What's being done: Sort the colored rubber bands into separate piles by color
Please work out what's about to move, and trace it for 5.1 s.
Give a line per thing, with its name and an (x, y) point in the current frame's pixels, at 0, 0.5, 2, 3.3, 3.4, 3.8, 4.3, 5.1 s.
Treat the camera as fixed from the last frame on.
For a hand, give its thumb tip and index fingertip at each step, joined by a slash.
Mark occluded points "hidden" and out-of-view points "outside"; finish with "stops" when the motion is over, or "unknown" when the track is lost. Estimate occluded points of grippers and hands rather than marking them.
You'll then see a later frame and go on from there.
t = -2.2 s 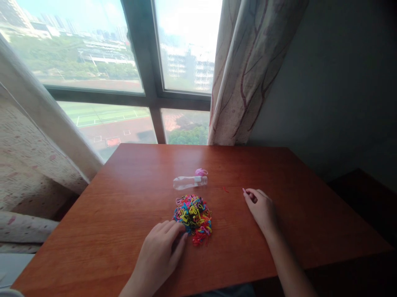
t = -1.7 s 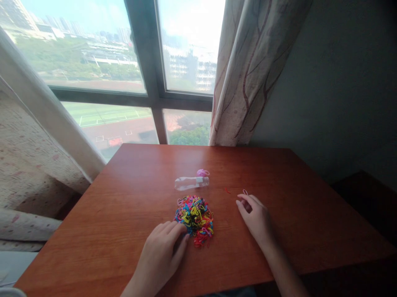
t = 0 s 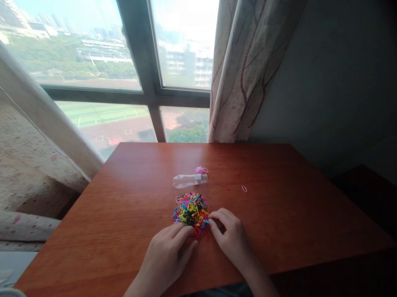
red rubber band: hidden (192, 241) (226, 189) stops
blue rubber band: (207, 221) (208, 221) (209, 220) (208, 220) (210, 218) (219, 213) (219, 223) (230, 213)
left hand: (191, 240)/(195, 236) (185, 244)/(189, 243) (223, 190)/(225, 190) (195, 240)/(195, 242) (194, 241)/(195, 242) stops
right hand: (212, 221)/(208, 223) (214, 220)/(210, 223) (216, 222)/(210, 224) (215, 223)/(211, 225) (217, 220)/(213, 222) (226, 216)/(222, 219) (226, 225)/(224, 229) (234, 216)/(230, 215)

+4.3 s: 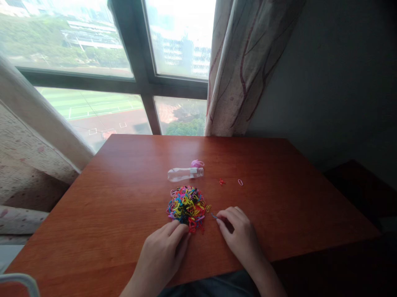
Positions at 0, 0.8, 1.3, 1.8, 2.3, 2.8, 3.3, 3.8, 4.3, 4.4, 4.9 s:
blue rubber band: (214, 216) (225, 206) stops
red rubber band: hidden hidden (189, 217) (221, 182) (221, 181) (221, 182) (221, 182) (221, 182) (221, 182) (221, 182) hidden
red rubber band: hidden hidden hidden hidden hidden hidden (201, 229) (203, 226) (224, 201) (225, 193) (222, 186)
left hand: (187, 234)/(188, 236) (185, 235)/(188, 235) (185, 222)/(188, 222) (216, 185)/(215, 188) (216, 182)/(216, 181) (197, 207)/(200, 207) (186, 236)/(187, 236) (185, 228)/(187, 229) stops
right hand: (221, 218)/(218, 222) (228, 209)/(225, 209) (213, 224)/(209, 227) (210, 229)/(206, 230) (211, 228)/(207, 231) (209, 230)/(207, 231) (206, 230)/(203, 234) (209, 227)/(206, 233) (226, 199)/(224, 203) (227, 192)/(226, 196) (225, 189)/(223, 191)

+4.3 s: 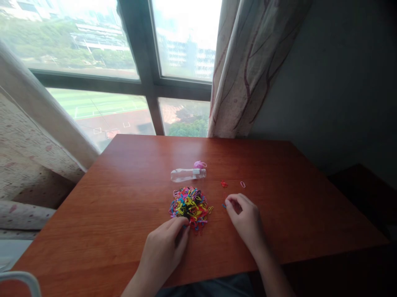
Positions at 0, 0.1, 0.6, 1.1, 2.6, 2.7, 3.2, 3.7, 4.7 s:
red rubber band: (226, 203) (227, 195) (224, 187) (224, 186) (224, 186) (224, 186) (224, 186) (224, 186) hidden
red rubber band: hidden hidden hidden hidden (187, 225) (187, 225) (194, 229) (191, 223) (223, 182)
red rubber band: hidden hidden hidden hidden hidden hidden (198, 231) (200, 225) (203, 223)
left hand: (185, 229)/(188, 228) (185, 228)/(188, 227) (185, 229)/(188, 228) (186, 229)/(189, 229) (184, 228)/(185, 228) (184, 227)/(184, 229) (188, 233)/(193, 233) (186, 227)/(188, 227) (218, 181)/(216, 182)
right hand: (228, 201)/(226, 205) (229, 194)/(228, 198) (228, 190)/(225, 193) (213, 223)/(208, 225) (213, 221)/(209, 225) (213, 221)/(209, 224) (203, 230)/(199, 233) (205, 227)/(201, 228) (207, 226)/(201, 227)

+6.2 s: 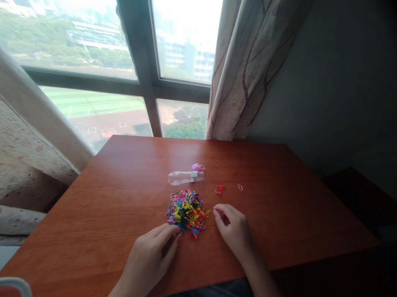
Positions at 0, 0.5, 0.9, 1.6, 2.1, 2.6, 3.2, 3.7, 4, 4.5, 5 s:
pile of mixed colored rubber bands: (187, 212) (187, 212) (187, 212) (185, 202) stops
blue rubber band: (195, 233) (195, 231) (197, 228) (224, 208) stops
pink rubber band: hidden hidden hidden (202, 219) (202, 219) (202, 219) (201, 220) (200, 220) (199, 220) (197, 227) (198, 233)
left hand: (176, 237)/(182, 236) (180, 238)/(182, 240) (179, 238)/(182, 239) (190, 224)/(195, 225) (185, 232)/(192, 227) (178, 234)/(178, 232) (182, 230)/(183, 228) stops
right hand: (218, 211)/(214, 212) (203, 233)/(198, 234) (205, 232)/(202, 235) (230, 215)/(226, 217) (229, 214)/(226, 214) (215, 224)/(210, 228) (199, 226)/(194, 228) (211, 220)/(206, 218) (205, 223)/(200, 226) (204, 227)/(202, 232) (205, 230)/(202, 237)

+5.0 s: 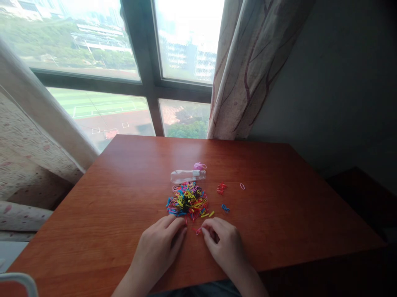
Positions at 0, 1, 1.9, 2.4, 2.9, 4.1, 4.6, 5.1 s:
pink rubber band: (199, 231) (243, 188) stops
red rubber band: hidden (200, 225) (200, 225) (202, 225) (201, 215) (218, 191) (219, 190) hidden
left hand: (182, 229)/(185, 227) (182, 229)/(184, 228) (187, 230)/(190, 232) (196, 228)/(197, 234) (198, 219)/(198, 223) (213, 193)/(211, 196) (186, 231)/(191, 231) (184, 231)/(190, 232)
right hand: (206, 228)/(203, 234) (246, 187)/(246, 189) (210, 222)/(205, 224) (214, 219)/(209, 219) (216, 217)/(212, 212) (219, 217)/(213, 212) (219, 217)/(214, 221) (218, 218)/(214, 222)

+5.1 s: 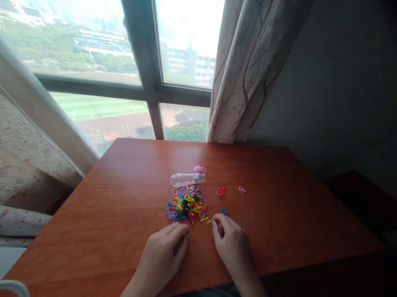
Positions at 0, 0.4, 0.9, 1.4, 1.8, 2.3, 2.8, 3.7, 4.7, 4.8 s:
yellow rubber band: (209, 221) (208, 223) (239, 209) stops
yellow rubber band: (204, 219) (204, 219) (204, 219) (204, 219) (204, 219) (204, 219) (204, 219) (204, 219) (208, 220) (218, 215)
right hand: (218, 222)/(214, 225) (216, 223)/(213, 227) (242, 215)/(241, 218) (248, 212)/(246, 215) (247, 212)/(246, 214) (248, 210)/(246, 209) (242, 189)/(243, 193) (232, 210)/(229, 210) (216, 223)/(212, 227) (225, 220)/(221, 222)

